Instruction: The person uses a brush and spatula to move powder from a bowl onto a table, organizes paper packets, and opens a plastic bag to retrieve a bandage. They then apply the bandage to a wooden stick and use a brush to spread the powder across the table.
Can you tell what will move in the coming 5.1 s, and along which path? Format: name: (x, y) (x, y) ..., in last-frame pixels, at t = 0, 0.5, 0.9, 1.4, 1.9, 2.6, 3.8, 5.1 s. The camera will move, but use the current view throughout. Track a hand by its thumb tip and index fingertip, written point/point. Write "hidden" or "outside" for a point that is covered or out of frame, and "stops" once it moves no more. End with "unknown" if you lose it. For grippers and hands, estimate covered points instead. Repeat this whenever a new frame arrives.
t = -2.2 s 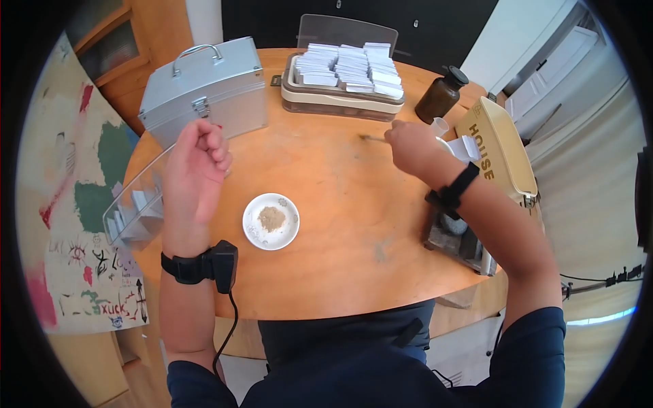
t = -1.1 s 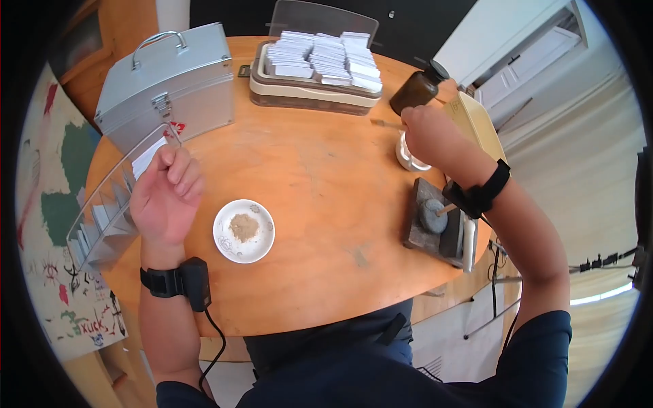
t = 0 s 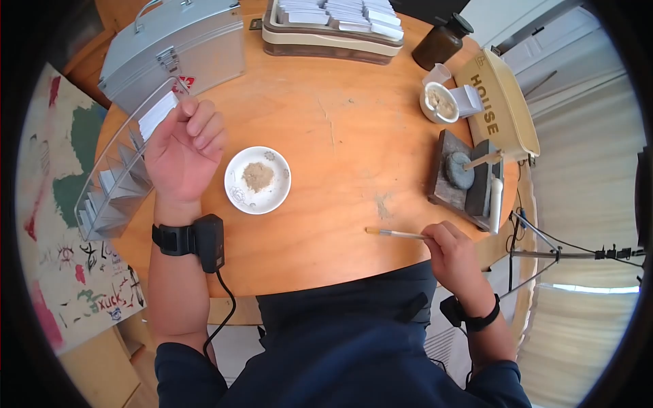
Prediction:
small wooden-handled brush: (400, 235) (410, 216) (421, 229) (379, 229) (358, 193) (407, 229) (402, 168) (417, 128)
right hand: (428, 232)/(429, 231) (437, 224)/(434, 221) (441, 243)/(442, 239) (413, 231)/(412, 228) (382, 215)/(383, 215) (437, 244)/(436, 234) (402, 196)/(405, 195) (413, 146)/(414, 148)

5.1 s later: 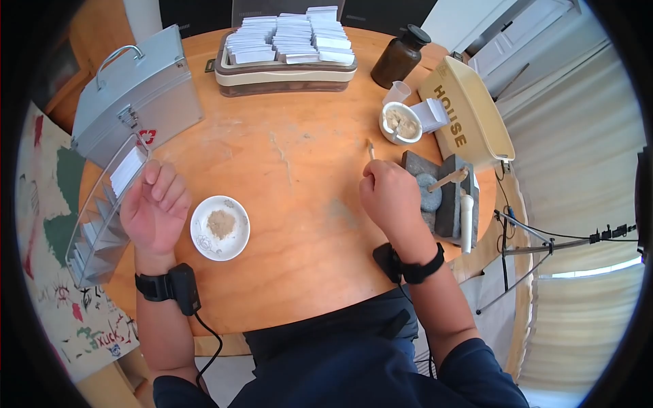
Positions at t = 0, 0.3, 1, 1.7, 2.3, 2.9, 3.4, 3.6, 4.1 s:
small wooden-handled brush: (372, 157) (368, 154) (370, 164) (367, 205) (385, 209) (353, 223) (395, 262) (380, 248) (343, 230)
right hand: (369, 176)/(371, 178) (373, 171)/(372, 173) (376, 186)/(372, 184) (370, 236)/(369, 234) (371, 233)/(374, 225) (353, 262)/(357, 256) (435, 256)/(424, 252) (417, 238)/(404, 235) (375, 213)/(364, 213)

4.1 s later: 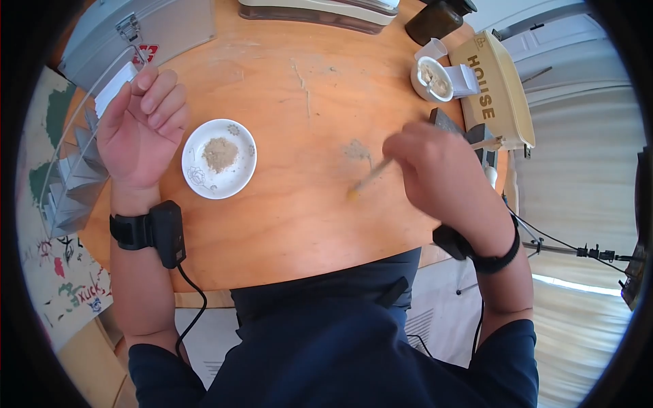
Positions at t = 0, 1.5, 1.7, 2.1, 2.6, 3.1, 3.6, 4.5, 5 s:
small wooden-handled brush: (371, 176) (315, 126) (288, 167) (298, 147) (320, 186) (279, 217) (272, 235) (195, 215) (170, 182)
white patterned saucer of powder: (218, 158) (218, 158) (218, 158) (218, 158) (218, 158) (218, 158) (223, 156) (165, 113) (138, 100)
left hand: (128, 86)/(139, 90) (126, 86)/(141, 88) (123, 86)/(139, 86) (122, 87)/(137, 89) (105, 70)/(122, 70) (201, 173)/(202, 126) (216, 197)/(236, 128) (147, 158)/(166, 59) (121, 152)/(138, 52)
right hand: (411, 162)/(399, 160) (346, 105)/(339, 105) (332, 135)/(321, 136) (346, 128)/(334, 124) (372, 183)/(366, 178) (311, 229)/(312, 225) (315, 235)/(313, 230) (220, 234)/(224, 225) (188, 205)/(189, 192)

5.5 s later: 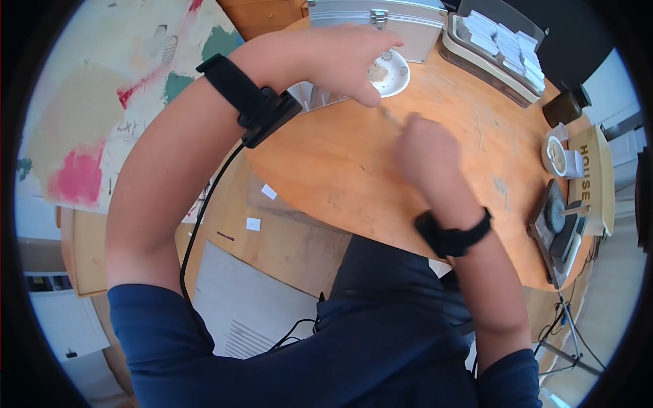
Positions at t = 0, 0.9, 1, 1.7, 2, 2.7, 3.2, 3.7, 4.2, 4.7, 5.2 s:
small wooden-handled brush: (395, 122) (369, 150) (423, 134) (434, 164) (397, 191) (434, 175) (452, 191) (477, 159) (468, 196) (487, 186) (503, 181)
white patterned saucer of powder: (384, 72) (366, 76) (362, 77) (371, 81) (372, 84) (379, 131) (380, 147) (386, 139) (399, 148) (409, 150) (409, 145)
left hand: (367, 93)/(395, 43) (352, 95)/(383, 47) (349, 95)/(378, 45) (358, 106)/(385, 52) (361, 104)/(390, 53) (368, 156)/(405, 103) (373, 173)/(402, 122) (380, 164)/(409, 113) (390, 172)/(420, 125) (400, 170)/(430, 128) (405, 167)/(428, 124)
right hand: (404, 138)/(408, 136) (381, 169)/(389, 166) (427, 159)/(433, 157) (439, 188)/(444, 186) (418, 204)/(422, 204) (453, 192)/(457, 192) (474, 196)/(477, 195) (492, 176)/(493, 175) (497, 199)/(497, 196) (511, 197)/(510, 198) (511, 202)/(512, 201)

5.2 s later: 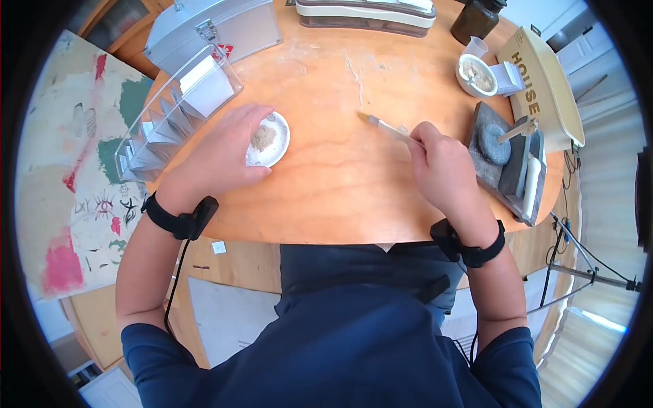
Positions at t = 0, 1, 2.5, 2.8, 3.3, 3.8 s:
small wooden-handled brush: (391, 131) (393, 165) (412, 184) (407, 187) (398, 134) (421, 153)
left hand: (261, 165)/(270, 110) (292, 159)/(305, 118) (390, 190)/(387, 185) (387, 187)/(384, 182) (385, 140)/(380, 138) (402, 149)/(397, 147)
right hand: (411, 151)/(414, 149) (427, 166)/(431, 167) (503, 172)/(490, 175) (490, 175)/(477, 177) stops

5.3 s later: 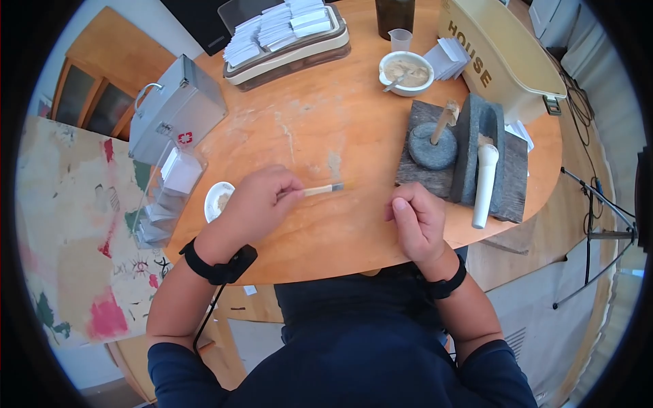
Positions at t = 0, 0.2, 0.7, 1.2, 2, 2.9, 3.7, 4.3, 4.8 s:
small wooden-handled brush: (318, 190) (303, 163) (294, 167) (285, 162) (279, 157) (309, 164) (275, 152) (316, 191) (306, 187)
left hand: (298, 192)/(295, 191) (289, 170)/(285, 169) (277, 175)/(275, 173) (268, 171)/(265, 169) (264, 169)/(262, 167) (301, 177)/(301, 181) (286, 158)/(291, 160) (217, 153)/(223, 158) (179, 164)/(184, 167)
right hand: (395, 200)/(392, 208) (393, 199)/(391, 208) (392, 200)/(390, 209) (392, 200)/(391, 209) (391, 201)/(390, 210) (352, 224)/(353, 218) (303, 189)/(295, 181) (334, 204)/(340, 204) (329, 201)/(333, 202)

